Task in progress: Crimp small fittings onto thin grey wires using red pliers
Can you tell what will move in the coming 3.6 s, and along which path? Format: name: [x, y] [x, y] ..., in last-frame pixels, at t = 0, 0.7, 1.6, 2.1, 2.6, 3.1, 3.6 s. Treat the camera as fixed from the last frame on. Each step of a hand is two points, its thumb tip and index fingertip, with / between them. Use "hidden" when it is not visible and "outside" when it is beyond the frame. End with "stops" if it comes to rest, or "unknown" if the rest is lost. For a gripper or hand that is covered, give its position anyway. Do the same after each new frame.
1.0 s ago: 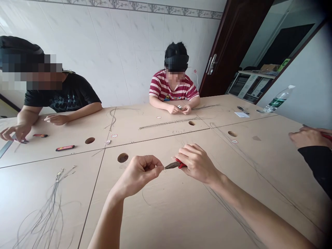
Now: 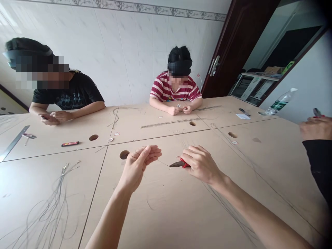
red-handled pliers: [182, 163] [179, 171] [186, 171] [187, 172] [184, 170] [178, 171] [174, 174]
thin grey wire: [147, 196] [161, 175] [166, 175] [173, 175] [171, 173] [166, 167] [166, 169]
left hand: [151, 147]/[157, 148] [148, 150]/[139, 163] [154, 159]/[155, 155] [170, 176]/[171, 173] [169, 171]/[168, 177] [165, 164]/[162, 171] [167, 167]/[161, 175]
right hand: [181, 156]/[185, 164] [181, 165]/[181, 169] [192, 168]/[190, 173] [192, 170]/[194, 175] [185, 170]/[188, 175] [176, 165]/[167, 164] [174, 166]/[171, 171]

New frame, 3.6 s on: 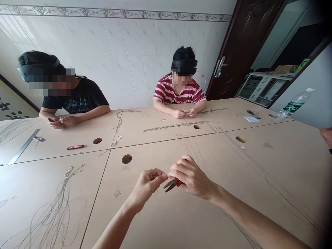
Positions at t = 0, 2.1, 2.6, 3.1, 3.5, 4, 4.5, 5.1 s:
red-handled pliers: [176, 182] hidden [216, 167] [206, 172] [200, 178] [195, 174] stops
thin grey wire: [168, 176] hidden hidden hidden [199, 208] [191, 201] [184, 175] [181, 176]

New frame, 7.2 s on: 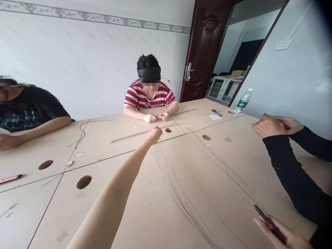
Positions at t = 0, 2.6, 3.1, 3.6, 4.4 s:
red-handled pliers: hidden hidden hidden [170, 198] [57, 203]
thin grey wire: hidden hidden hidden [7, 218] outside
left hand: [163, 134]/[162, 131] outside outside [11, 217]/[11, 221] [24, 207]/[31, 211]

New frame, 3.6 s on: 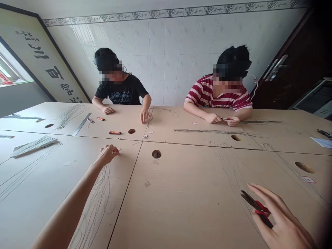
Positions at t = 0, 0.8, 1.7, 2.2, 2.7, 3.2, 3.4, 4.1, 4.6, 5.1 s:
red-handled pliers: [259, 207] [153, 158] [159, 153] [249, 124] [214, 160] [198, 175] [197, 175] [196, 174] [196, 177] [198, 175]
thin grey wire: [117, 152] [119, 180] [138, 161] [148, 175] [168, 200] [172, 198] [174, 196] [176, 195] [178, 197] [179, 195]
left hand: [119, 153]/[118, 155] [137, 151]/[136, 155] [127, 183]/[125, 169] [127, 182]/[124, 168] [124, 182]/[124, 168] [169, 172]/[170, 173] [178, 171]/[183, 174] [179, 174]/[180, 179] [181, 177]/[181, 184] [180, 178]/[181, 182]
right hand: [256, 207]/[248, 187] [145, 158]/[144, 153] [151, 147]/[153, 150] [235, 114]/[239, 127] [203, 161]/[206, 168] [188, 176]/[189, 182] [187, 176]/[187, 183] [185, 175]/[185, 179] [183, 179]/[189, 187] [185, 176]/[188, 183]

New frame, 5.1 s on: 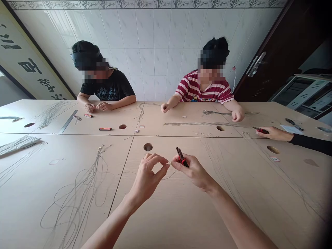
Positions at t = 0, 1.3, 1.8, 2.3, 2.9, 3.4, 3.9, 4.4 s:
red-handled pliers: [183, 160] [183, 162] [185, 165] [184, 164] [181, 166] [184, 166] [188, 165] [193, 165]
thin grey wire: [166, 178] [169, 177] [169, 176] [170, 165] [172, 164] [174, 168] [172, 175] [179, 163]
left hand: [167, 164]/[168, 168] [167, 164]/[168, 170] [166, 163]/[167, 168] [165, 164]/[167, 169] [168, 169]/[176, 163] [170, 172]/[178, 167] [167, 166]/[174, 165] [178, 163]/[181, 160]
right hand: [172, 162]/[174, 168] [173, 165]/[170, 165] [173, 166]/[175, 169] [172, 163]/[172, 168] [173, 164]/[171, 164] [177, 164]/[177, 167] [180, 163]/[180, 167] [185, 162]/[186, 168]

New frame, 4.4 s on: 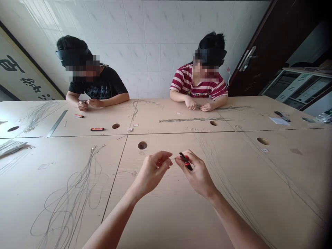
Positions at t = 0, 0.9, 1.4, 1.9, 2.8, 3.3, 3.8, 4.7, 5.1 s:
red-handled pliers: [186, 161] [169, 179] [169, 182] [171, 179] [171, 178] [173, 178] [171, 179] [173, 168] [180, 160]
thin grey wire: [173, 160] [150, 178] [150, 178] [150, 178] [149, 179] [150, 180] [149, 179] [151, 180] [156, 177]
left hand: [171, 160]/[174, 157] [89, 159]/[87, 161] [100, 152]/[94, 154] [98, 149]/[96, 149] [92, 149]/[92, 149] unknown
right hand: [178, 158]/[179, 164] [167, 179]/[170, 185] [170, 183]/[169, 187] [170, 180]/[171, 185] [170, 178]/[172, 183] [171, 179]/[173, 184] [170, 180]/[172, 185] [167, 169]/[172, 175] [171, 160]/[175, 165]

